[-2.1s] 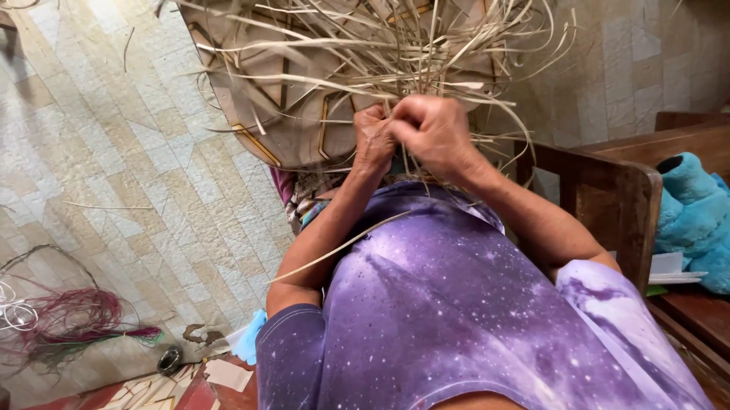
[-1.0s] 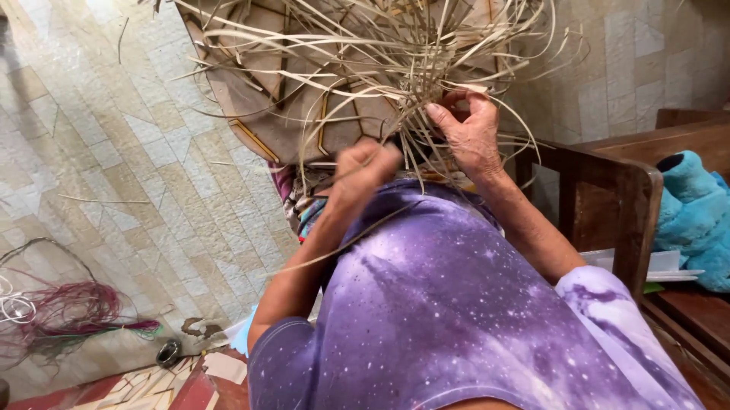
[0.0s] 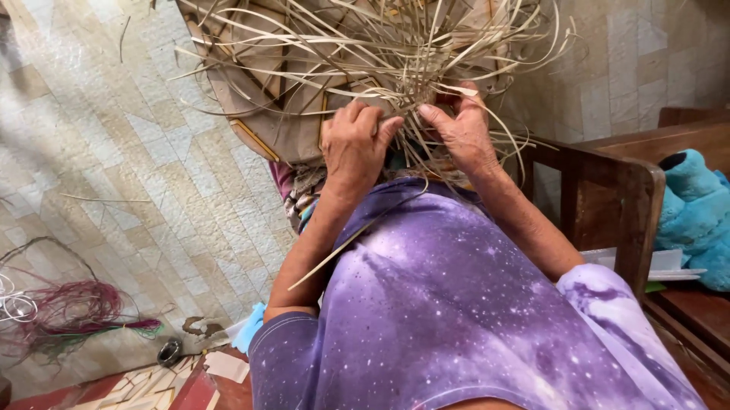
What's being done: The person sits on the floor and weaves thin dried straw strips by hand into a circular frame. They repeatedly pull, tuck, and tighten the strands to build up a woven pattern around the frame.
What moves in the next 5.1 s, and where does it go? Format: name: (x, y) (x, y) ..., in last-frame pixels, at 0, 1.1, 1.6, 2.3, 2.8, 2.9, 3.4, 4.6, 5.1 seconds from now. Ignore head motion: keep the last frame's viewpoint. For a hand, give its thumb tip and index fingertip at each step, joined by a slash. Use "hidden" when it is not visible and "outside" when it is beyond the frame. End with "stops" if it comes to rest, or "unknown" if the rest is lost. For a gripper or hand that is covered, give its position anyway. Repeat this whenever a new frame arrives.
woven straw piece with loose strands: (415, 89) (412, 95) (420, 99) (423, 89) (431, 89) (431, 97) (433, 96) (437, 89) (438, 95)
left hand: (402, 120)/(384, 114) (399, 134)/(395, 130) (403, 127)/(401, 123) (407, 112)/(409, 115) (415, 121)/(415, 117) (416, 119)/(414, 114) (421, 118)/(417, 118) (428, 119)/(432, 113) (426, 116)/(425, 118)
right hand: (407, 109)/(433, 88) (420, 111)/(445, 85) (441, 124)/(446, 108) (407, 121)/(406, 121) (413, 150)/(423, 148) (415, 167)/(430, 168) (429, 140)/(432, 135) (434, 111)/(423, 99) (438, 155)/(452, 151)

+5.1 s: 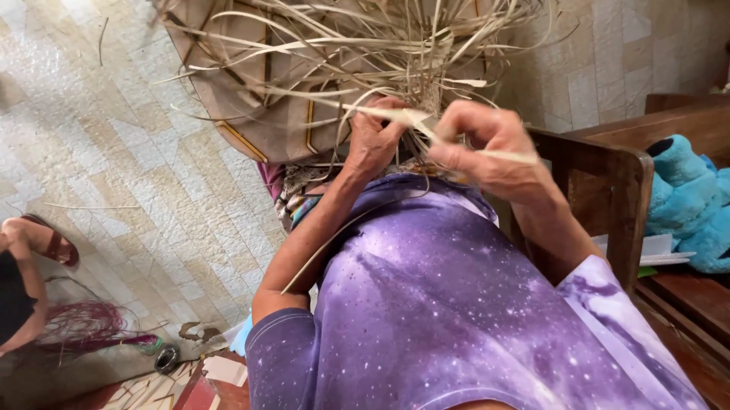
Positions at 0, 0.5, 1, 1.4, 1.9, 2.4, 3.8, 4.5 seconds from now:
woven straw piece with loose strands: (423, 91) (423, 90) (404, 84) (401, 79) (398, 85) (405, 85) (414, 97) (406, 88)
left hand: (413, 113)/(412, 115) (412, 115)/(412, 115) (392, 105)/(391, 104) (398, 106)/(394, 108) (397, 111)/(395, 123) (397, 111)/(398, 112) (410, 117)/(407, 123) (399, 105)/(402, 113)
right hand: (426, 152)/(440, 147) (422, 135)/(431, 128) (406, 124)/(407, 123) (409, 117)/(392, 109) (403, 103)/(399, 105) (396, 141)/(408, 137) (423, 133)/(415, 129) (412, 106)/(405, 95)

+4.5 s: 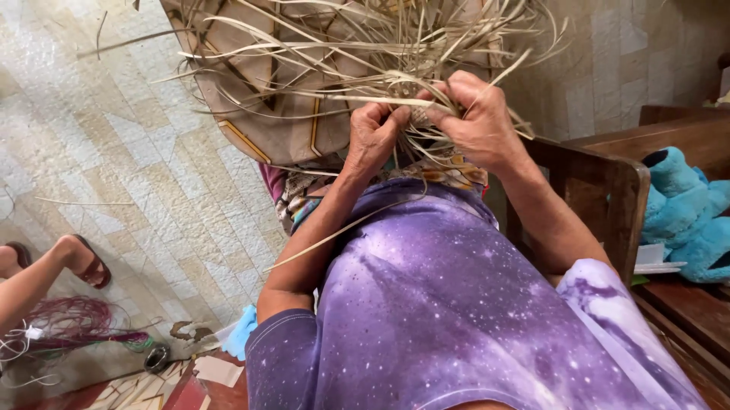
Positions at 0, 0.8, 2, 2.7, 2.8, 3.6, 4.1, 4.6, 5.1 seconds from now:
left hand: (409, 108)/(412, 115) (409, 110)/(391, 130) (404, 111)/(398, 124) outside/(279, 11) (288, 14)/(282, 20) (406, 109)/(398, 114) (416, 112)/(407, 123) (410, 107)/(403, 115) (318, 38)/(298, 28)
right hand: (425, 110)/(418, 98) (417, 110)/(424, 113) (419, 153)/(420, 142) (437, 157)/(429, 154) (431, 155)/(424, 152) (413, 149)/(414, 149) (517, 116)/(538, 95) (578, 119)/(565, 120) (446, 133)/(465, 93)

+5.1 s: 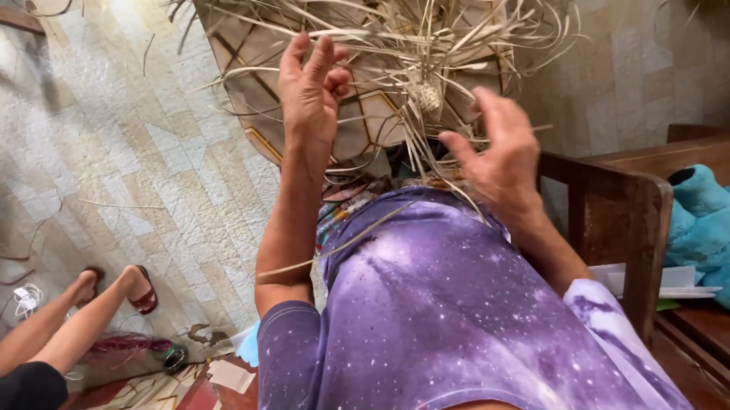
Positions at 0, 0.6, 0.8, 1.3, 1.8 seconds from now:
woven straw piece with loose strands: (424, 91) (419, 78) (416, 77) (419, 90) (421, 91)
left hand: (331, 49)/(316, 42) (366, 115)/(363, 108) (360, 114)/(360, 106) (389, 115)/(392, 98) (359, 90)/(357, 98)
right hand: (446, 134)/(466, 98) (388, 96)/(397, 98) (385, 98)/(390, 85) (389, 111)/(388, 129) (387, 114)/(387, 118)

